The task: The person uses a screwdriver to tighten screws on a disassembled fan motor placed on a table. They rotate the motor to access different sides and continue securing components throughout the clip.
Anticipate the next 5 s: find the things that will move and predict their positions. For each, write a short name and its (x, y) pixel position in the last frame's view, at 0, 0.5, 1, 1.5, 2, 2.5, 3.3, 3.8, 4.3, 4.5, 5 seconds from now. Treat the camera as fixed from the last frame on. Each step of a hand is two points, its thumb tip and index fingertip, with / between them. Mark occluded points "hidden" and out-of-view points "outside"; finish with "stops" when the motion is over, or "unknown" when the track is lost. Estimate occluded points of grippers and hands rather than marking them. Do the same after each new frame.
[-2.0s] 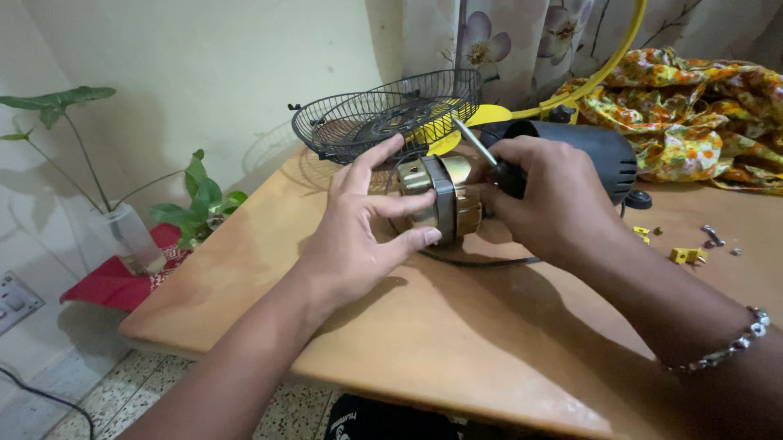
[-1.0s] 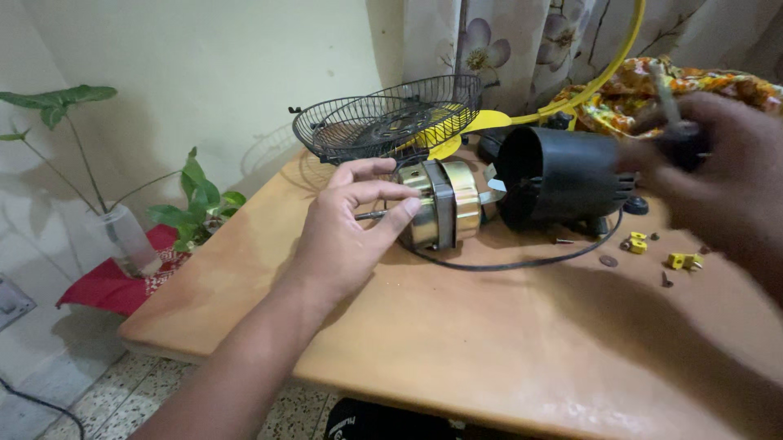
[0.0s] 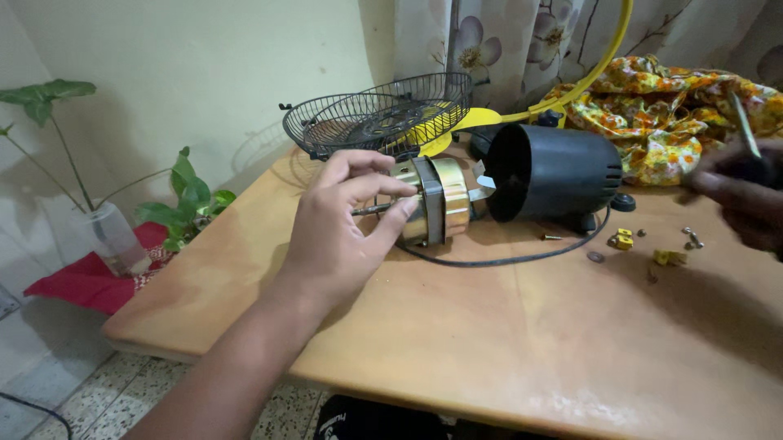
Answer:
brass-colored fan motor: (432, 200) (418, 213) (428, 200) stops
black-handled screwdriver: (755, 159) (464, 163) (499, 152) (496, 175) (517, 176) (518, 173) (512, 179) stops
left hand: (408, 208)/(407, 191) (415, 198)/(404, 172) (394, 186)/(392, 172) (403, 187)/(398, 183) (412, 194)/(405, 188) (415, 193)/(407, 190) (416, 192)/(406, 191) (416, 194)/(408, 190) (419, 196)/(409, 195) (416, 200)/(411, 194) (425, 211)/(422, 196)
right hand: (669, 187)/(671, 194) (419, 180)/(419, 191) (459, 163)/(445, 158) (490, 199)/(474, 156) (526, 193)/(522, 165) (526, 191)/(520, 162) (521, 197)/(518, 170) (512, 199)/(515, 165) (513, 199)/(514, 168) (518, 195)/(511, 164) (516, 190)/(508, 166)

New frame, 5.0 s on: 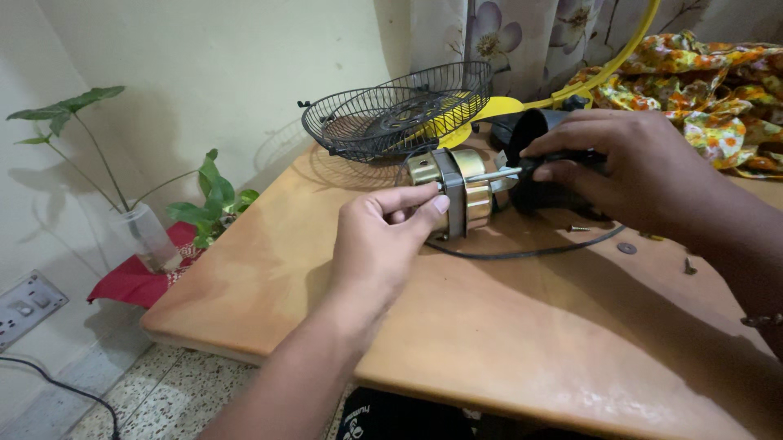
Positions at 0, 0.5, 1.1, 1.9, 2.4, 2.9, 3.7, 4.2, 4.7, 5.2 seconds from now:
right hand: (541, 180)/(532, 155) (561, 175)/(543, 150) (564, 174)/(548, 149) (561, 188)/(557, 147) (562, 184)/(563, 145) (563, 177)/(554, 149) (556, 182)/(557, 144) (554, 179)/(554, 140) (556, 188)/(560, 134) (551, 192)/(542, 137)

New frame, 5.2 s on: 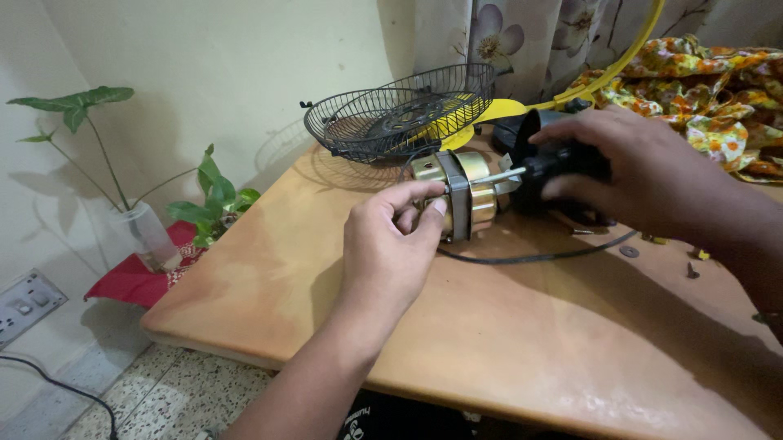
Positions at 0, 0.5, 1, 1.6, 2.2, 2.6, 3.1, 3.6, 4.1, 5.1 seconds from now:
black-handled screwdriver: (541, 166) (539, 169) (539, 169) (538, 166) (541, 173) (536, 175) (533, 189) (542, 176) stops
left hand: (439, 206)/(441, 190) (441, 207)/(441, 190) (436, 195)/(432, 180) (439, 193)/(434, 183) (440, 189)/(436, 180) (434, 192)/(431, 178) stops
right hand: (553, 195)/(545, 140) (553, 180)/(547, 152) (553, 191)/(561, 142) (556, 180)/(545, 148) (558, 198)/(563, 151) (544, 196)/(536, 162) (546, 193)/(549, 200) (566, 196)/(550, 162) (545, 195)/(544, 174) (569, 200)/(563, 174)

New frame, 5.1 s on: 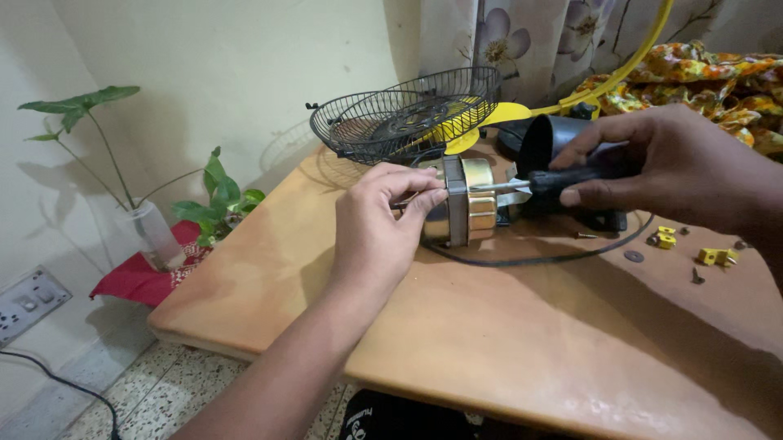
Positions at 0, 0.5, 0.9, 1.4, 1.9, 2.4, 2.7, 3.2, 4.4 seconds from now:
right hand: (574, 203)/(569, 177) (551, 203)/(553, 186) (546, 191)/(548, 211) (579, 199)/(567, 165) (547, 196)/(551, 177) (547, 185)/(556, 206) (571, 208)/(570, 167) (555, 201)/(560, 171) (555, 215)/(561, 175)

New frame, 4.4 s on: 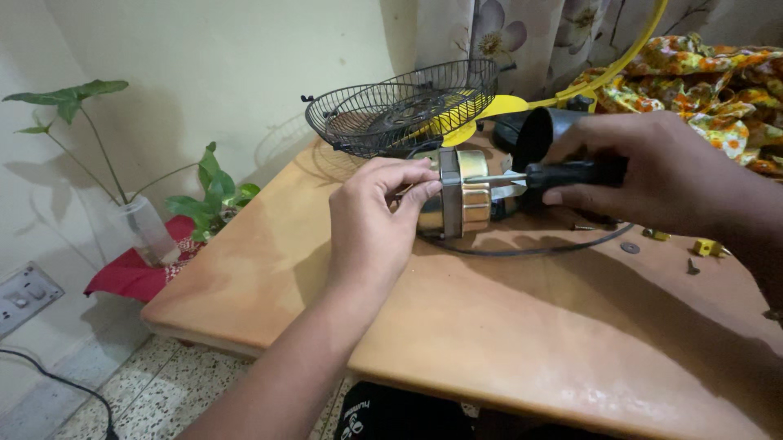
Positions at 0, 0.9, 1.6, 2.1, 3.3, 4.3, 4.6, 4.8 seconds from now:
right hand: (553, 209)/(558, 169) (544, 173)/(571, 207) (559, 207)/(565, 180) (542, 191)/(552, 173) (557, 193)/(551, 190) (546, 189)/(546, 193) (551, 207)/(553, 167) (544, 201)/(549, 171)

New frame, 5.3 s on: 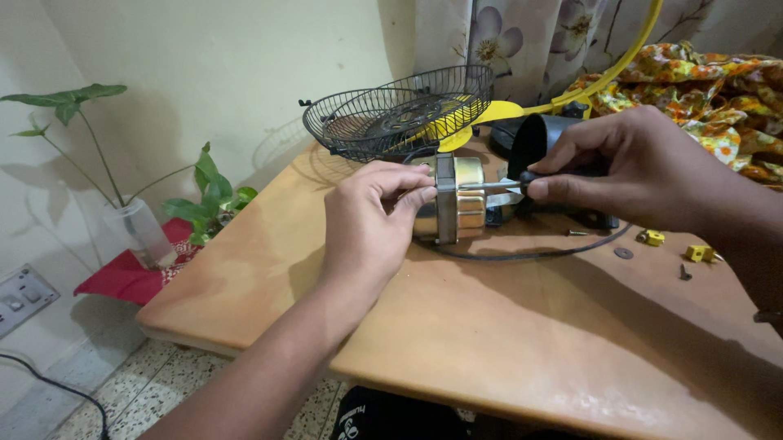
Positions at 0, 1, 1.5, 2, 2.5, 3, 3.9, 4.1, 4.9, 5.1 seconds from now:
brass-colored fan motor: (447, 198) (445, 197) (471, 198) (474, 208) (458, 215) (444, 215) (475, 203) (482, 200) (462, 204) (460, 204)
black-handled screwdriver: (532, 181) (574, 103) (559, 133) (543, 143) (525, 154) (503, 177) (531, 185) (539, 181) (533, 171) (549, 148)
left hand: (430, 190)/(429, 177) (477, 185)/(414, 128) (461, 259)/(450, 159) (496, 252)/(452, 134) (460, 247)/(432, 169) (440, 222)/(431, 168) (504, 233)/(456, 149) (515, 223)/(471, 148) (464, 220)/(434, 162) (464, 214)/(436, 161)
right hand: (535, 194)/(539, 193) (579, 120)/(568, 121) (524, 161)/(544, 160) (510, 224)/(520, 172) (490, 235)/(518, 164) (477, 233)/(511, 171) (508, 259)/(480, 169) (512, 253)/(482, 177) (509, 201)/(492, 146) (520, 180)/(501, 159)

